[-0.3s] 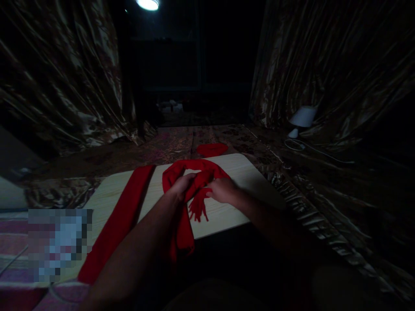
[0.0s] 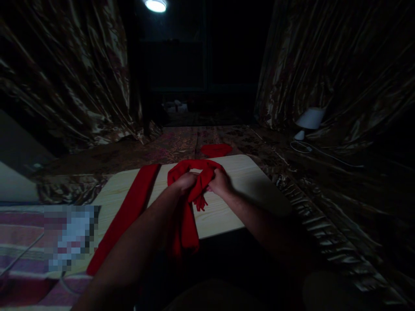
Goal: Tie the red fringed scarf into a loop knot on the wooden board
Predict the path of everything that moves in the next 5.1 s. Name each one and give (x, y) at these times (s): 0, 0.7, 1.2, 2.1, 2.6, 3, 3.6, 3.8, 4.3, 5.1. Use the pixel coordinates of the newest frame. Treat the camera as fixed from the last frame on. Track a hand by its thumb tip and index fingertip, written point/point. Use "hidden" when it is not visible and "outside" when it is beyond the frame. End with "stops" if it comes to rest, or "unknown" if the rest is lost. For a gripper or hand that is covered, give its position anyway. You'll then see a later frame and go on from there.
red fringed scarf: (198, 181) (198, 188) (201, 195) (205, 199) (201, 189) (202, 190) (202, 189) (202, 190) (203, 190) (201, 186)
right hand: (207, 179)/(208, 173) (223, 187)/(216, 184) (212, 195)/(212, 185) (209, 177)/(206, 171) (215, 171)/(212, 164) (216, 171)/(214, 164) (216, 175)/(209, 168) (215, 173)/(210, 166) (213, 171)/(210, 164) (229, 160)/(227, 159)

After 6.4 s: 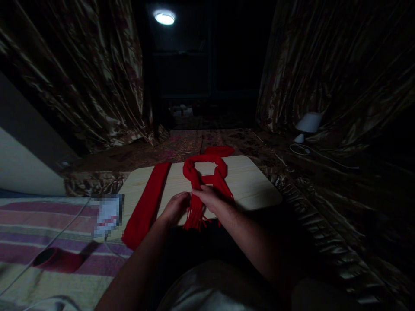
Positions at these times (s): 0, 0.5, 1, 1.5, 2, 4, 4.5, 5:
left hand: (191, 195)/(193, 196) (195, 196)/(192, 194) (197, 197)/(193, 196) (196, 198)/(194, 197) (186, 190)/(184, 181) (189, 179)/(184, 169) (186, 179)/(182, 172) (182, 174)/(181, 176)
right hand: (191, 192)/(192, 191) (214, 184)/(216, 185) (213, 181)/(215, 179) (224, 204)/(222, 198) (234, 181)/(235, 175) (217, 171)/(219, 168) unknown

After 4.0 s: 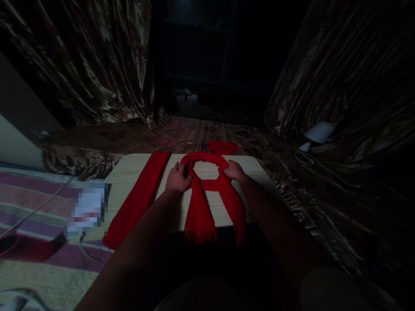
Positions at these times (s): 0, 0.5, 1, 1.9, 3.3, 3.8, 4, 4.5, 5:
red fringed scarf: (207, 185) (209, 183) (209, 182) (201, 180) (198, 171) (204, 178) (204, 177) (208, 176) (211, 178)
left hand: (190, 176)/(186, 163) (187, 175)/(182, 166) (183, 169)/(181, 171) (186, 176)/(192, 175) (162, 162)/(169, 156) (176, 170)/(180, 166) (193, 174)/(194, 173) (230, 207)/(231, 196) (225, 203)/(227, 202)

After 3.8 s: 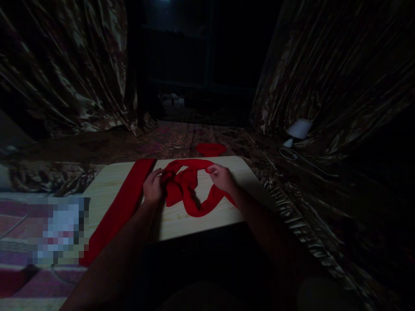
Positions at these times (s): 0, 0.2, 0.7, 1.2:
left hand: (161, 177)/(165, 173) (178, 179)/(179, 179) (217, 209)/(218, 198) (212, 205)/(214, 204)
right hand: (213, 176)/(206, 171) (219, 172)/(221, 174) (216, 181)/(212, 181) (222, 172)/(222, 172)

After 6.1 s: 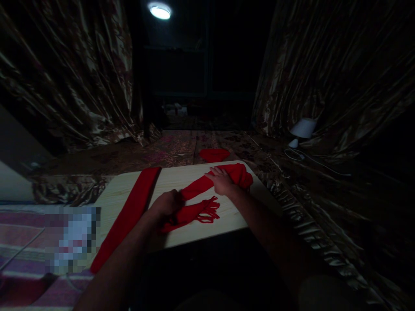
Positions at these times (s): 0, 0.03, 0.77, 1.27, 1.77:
red fringed scarf: (202, 184) (202, 184) (203, 180) (207, 175) (209, 181)
left hand: (183, 203)/(178, 200) (184, 202)/(179, 200) (182, 205)/(180, 184) (190, 196)/(192, 199) (202, 201)/(193, 184)
right hand: (215, 185)/(206, 174) (215, 186)/(205, 175) (217, 169)/(210, 158) (225, 157)/(220, 151) (213, 160)/(209, 158)

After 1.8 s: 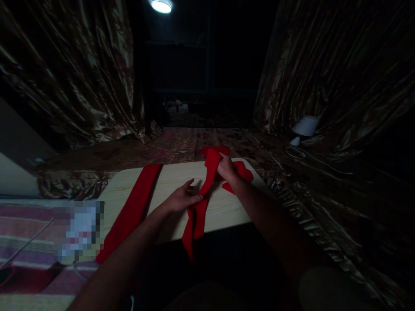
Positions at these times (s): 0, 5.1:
red fringed scarf: (210, 177) (204, 166)
left hand: (203, 197)/(194, 180) (175, 185)/(172, 174)
right hand: (214, 157)/(210, 155) (182, 229)/(181, 222)

